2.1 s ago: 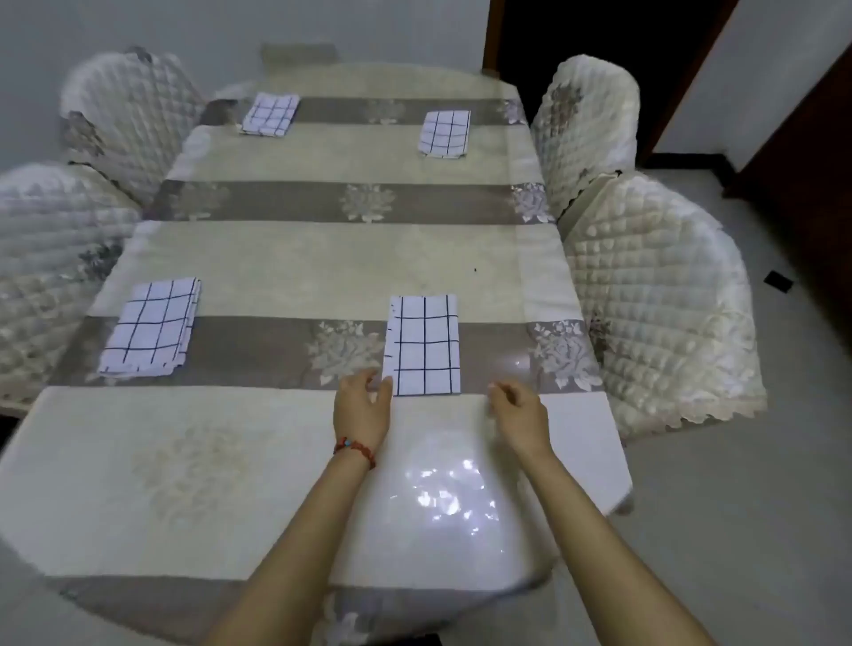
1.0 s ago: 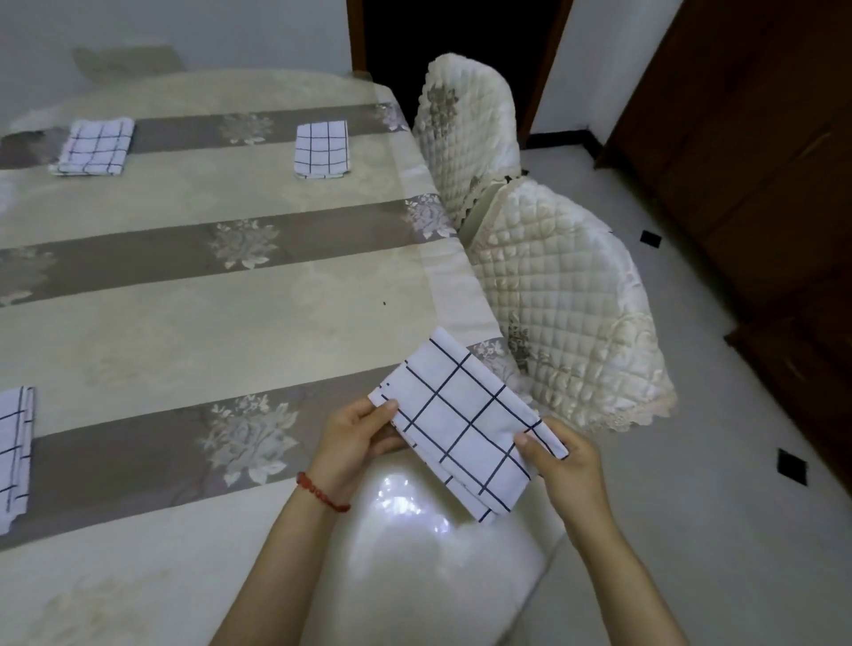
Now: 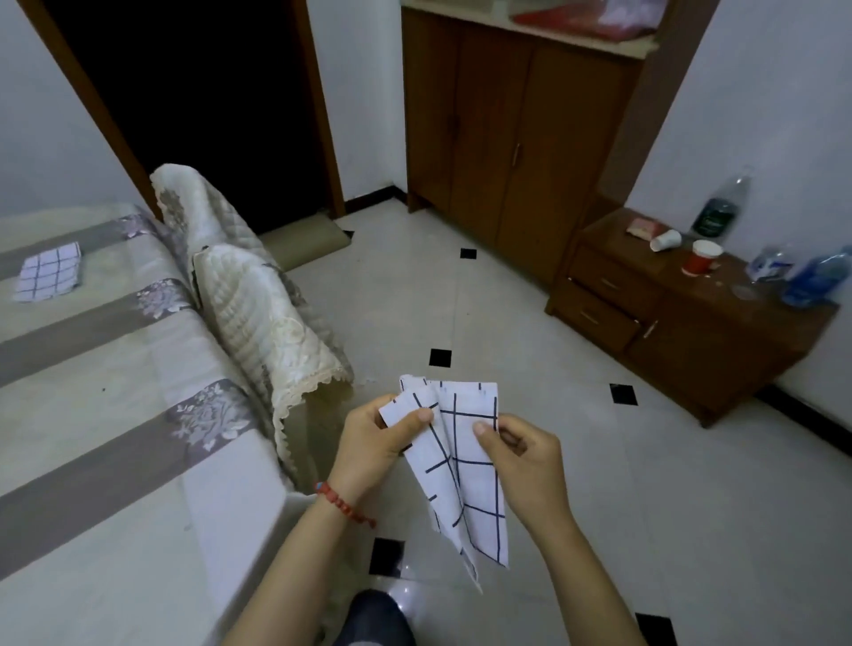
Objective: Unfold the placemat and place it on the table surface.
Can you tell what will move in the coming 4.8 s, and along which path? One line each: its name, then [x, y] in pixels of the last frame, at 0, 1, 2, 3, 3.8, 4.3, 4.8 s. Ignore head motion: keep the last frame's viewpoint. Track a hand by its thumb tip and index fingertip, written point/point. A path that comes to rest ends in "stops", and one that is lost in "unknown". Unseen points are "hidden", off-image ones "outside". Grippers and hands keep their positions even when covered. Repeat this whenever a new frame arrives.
white checkered placemat: [459, 464] [410, 250] [355, 164] [343, 154] [292, 144] [201, 174] [152, 258]
left hand: [435, 410]/[430, 411] [428, 200]/[424, 198] [292, 123]/[278, 131] [268, 82]/[262, 85] [224, 94]/[238, 94] [85, 139]/[100, 131] [14, 212]/[1, 199]
right hand: [475, 420]/[488, 454] [431, 190]/[431, 172] [344, 112]/[352, 100] [310, 86]/[330, 94] [235, 104]/[236, 101] [113, 144]/[125, 135] outside/[4, 218]

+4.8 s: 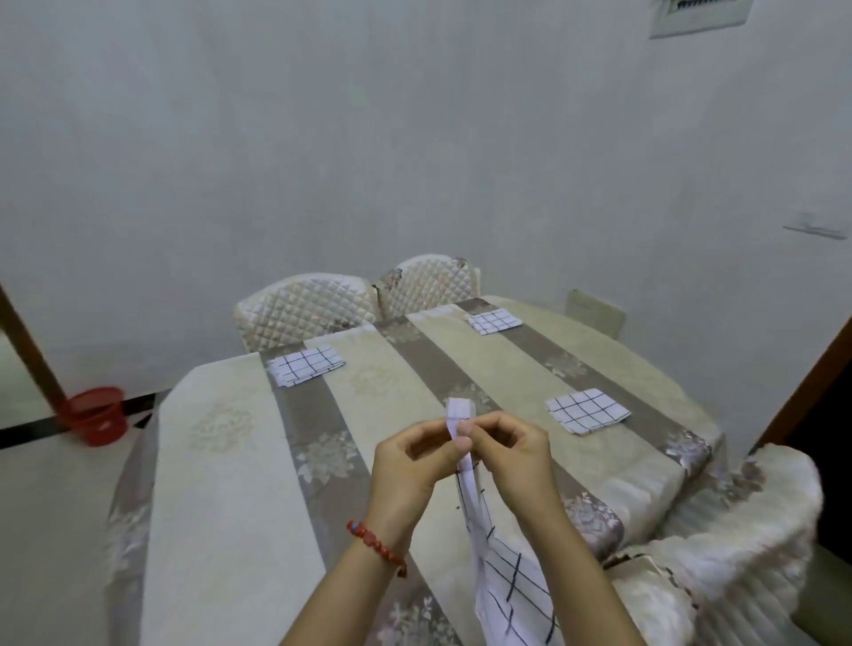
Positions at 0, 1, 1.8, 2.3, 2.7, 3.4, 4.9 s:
white checkered placemat: [499, 566] [368, 355] [382, 484] [378, 502] stops
left hand: [468, 436]/[472, 424] [219, 312]/[222, 313] [228, 586]/[255, 595] [270, 631]/[260, 622] [296, 558]/[287, 557] [360, 512]/[333, 498] [266, 553]/[261, 564]
right hand: [458, 425]/[457, 433] [487, 280]/[486, 284] [508, 446]/[506, 448] [505, 492]/[503, 482] [444, 464]/[442, 458] [402, 481]/[404, 457] [470, 446]/[476, 456]

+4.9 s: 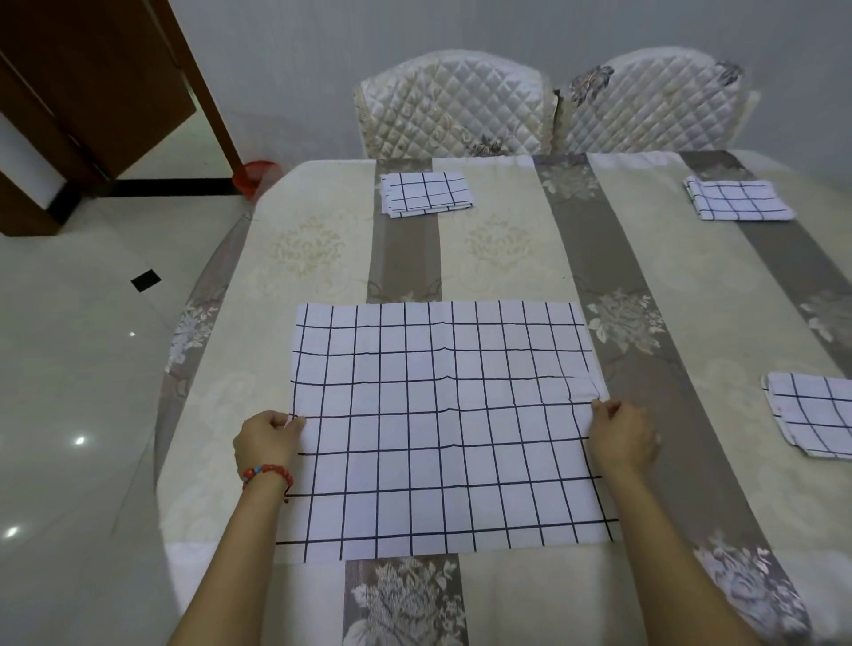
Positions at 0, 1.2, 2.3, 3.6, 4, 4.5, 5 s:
white checkered placemat: [447, 420] [471, 428] stops
white checkered placemat: [815, 414] [815, 414] [815, 414] [815, 414] [824, 410] outside outside
left hand: [298, 417]/[294, 424] [420, 438]/[404, 409] [374, 408]/[334, 378] [768, 525]/[724, 499] [806, 510]/[756, 469] outside outside
right hand: [600, 399]/[603, 412] [528, 395]/[554, 371] [543, 451]/[557, 410] outside outside outside outside

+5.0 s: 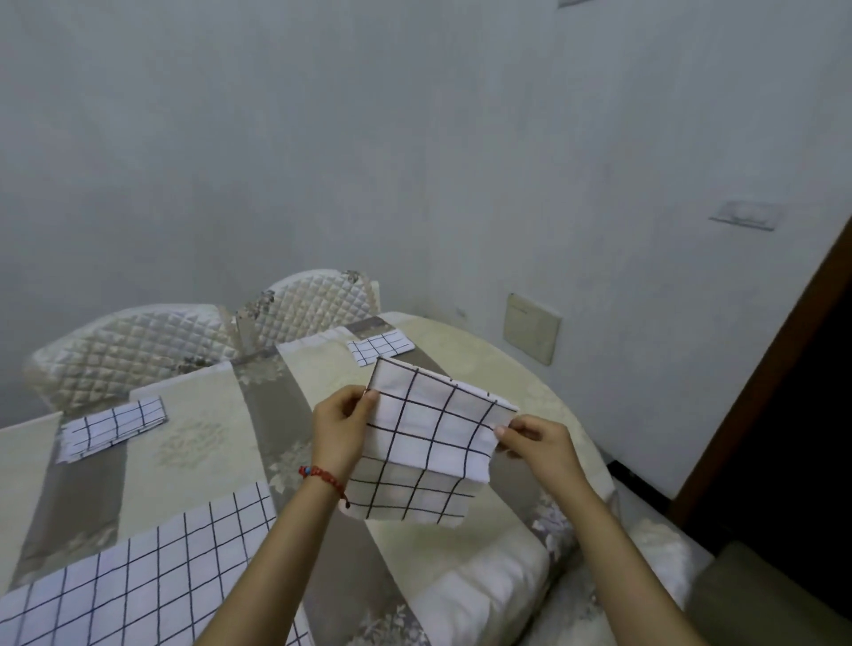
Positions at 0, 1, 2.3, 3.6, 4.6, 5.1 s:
white checkered placemat: [426, 440] [452, 476] [449, 462] [468, 424] [548, 440] [473, 471]
left hand: [373, 392]/[380, 402] [430, 393]/[431, 410] [435, 372]/[437, 371] [397, 433]/[373, 440] [432, 365]/[420, 379] [366, 423]/[367, 432]
right hand: [494, 430]/[502, 444] [442, 392]/[449, 390] [451, 378]/[471, 399] [525, 272]/[521, 275] [614, 276]/[607, 279] [517, 357]/[535, 368]

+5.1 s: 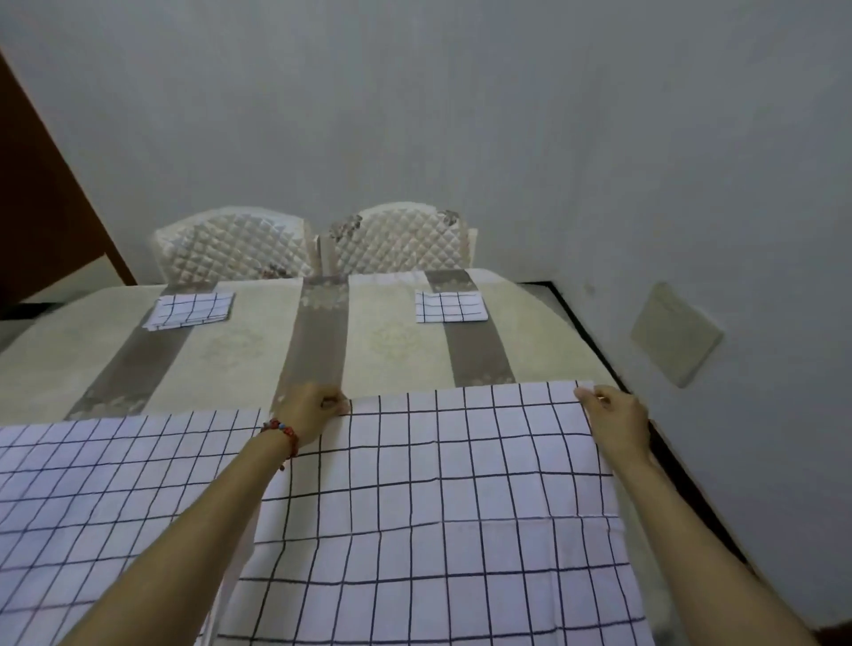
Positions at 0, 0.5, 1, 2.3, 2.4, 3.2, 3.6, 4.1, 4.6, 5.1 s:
white checkered placemat: [439, 519] [439, 522] [438, 524] [433, 502] [435, 502] [430, 507] stops
left hand: [345, 403]/[344, 413] [361, 421]/[360, 426] [324, 454]/[298, 444] [312, 426]/[300, 441] [313, 427]/[299, 439] [406, 447]/[393, 419] [409, 447]/[394, 419] [402, 446]/[375, 423] [383, 493]/[348, 461] [626, 495]/[581, 481]
right hand: [580, 388]/[596, 416] [544, 409]/[550, 429] [543, 441]/[548, 421] [540, 430]/[537, 425] [540, 430]/[538, 425] [447, 445]/[455, 425] [486, 422]/[502, 406] [502, 482]/[518, 465] [508, 482]/[519, 459] [690, 506]/[679, 484]

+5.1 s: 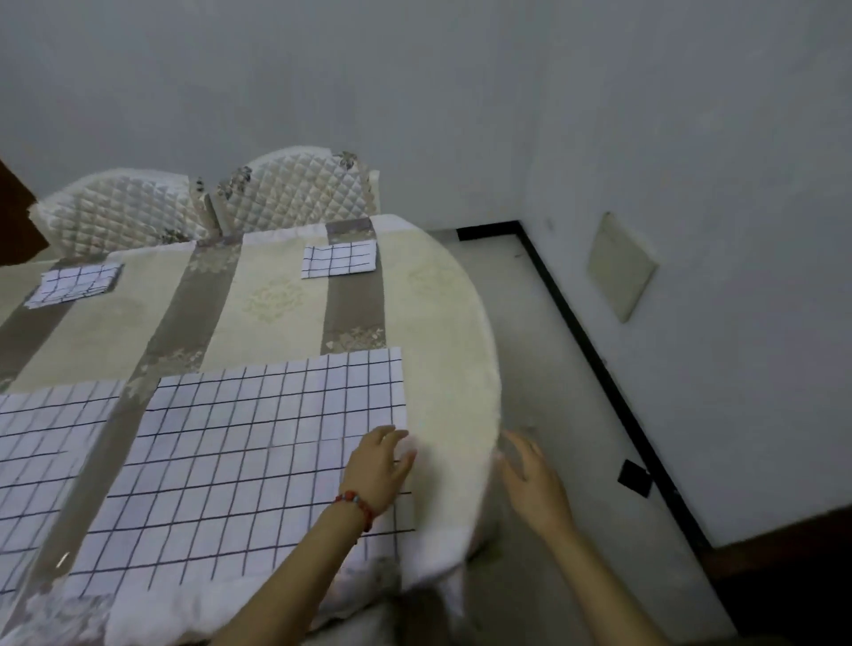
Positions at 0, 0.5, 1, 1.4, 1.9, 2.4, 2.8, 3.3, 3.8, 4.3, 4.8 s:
white checkered placemat: [339, 258] [339, 258] [339, 258] [339, 258] [339, 258] [339, 258] [339, 258] [339, 258] [339, 258] [349, 250] [371, 233]
left hand: [419, 445]/[405, 431] [587, 488]/[576, 485] [580, 380]/[588, 386] [548, 316]/[555, 318] [526, 304]/[536, 299] [475, 246]/[483, 247] [467, 227]/[473, 225] [446, 204]/[447, 198] [380, 251]/[374, 265] [372, 247]/[382, 238] [395, 242]/[389, 250]
right hand: [497, 452]/[502, 429] [772, 544]/[764, 529] [735, 428]/[728, 432] [679, 338]/[677, 353] [596, 243]/[592, 252] [521, 217]/[520, 225] [491, 209]/[496, 217] [409, 178]/[410, 177] [371, 223]/[362, 232] [366, 229]/[355, 235] [354, 210]/[365, 201]

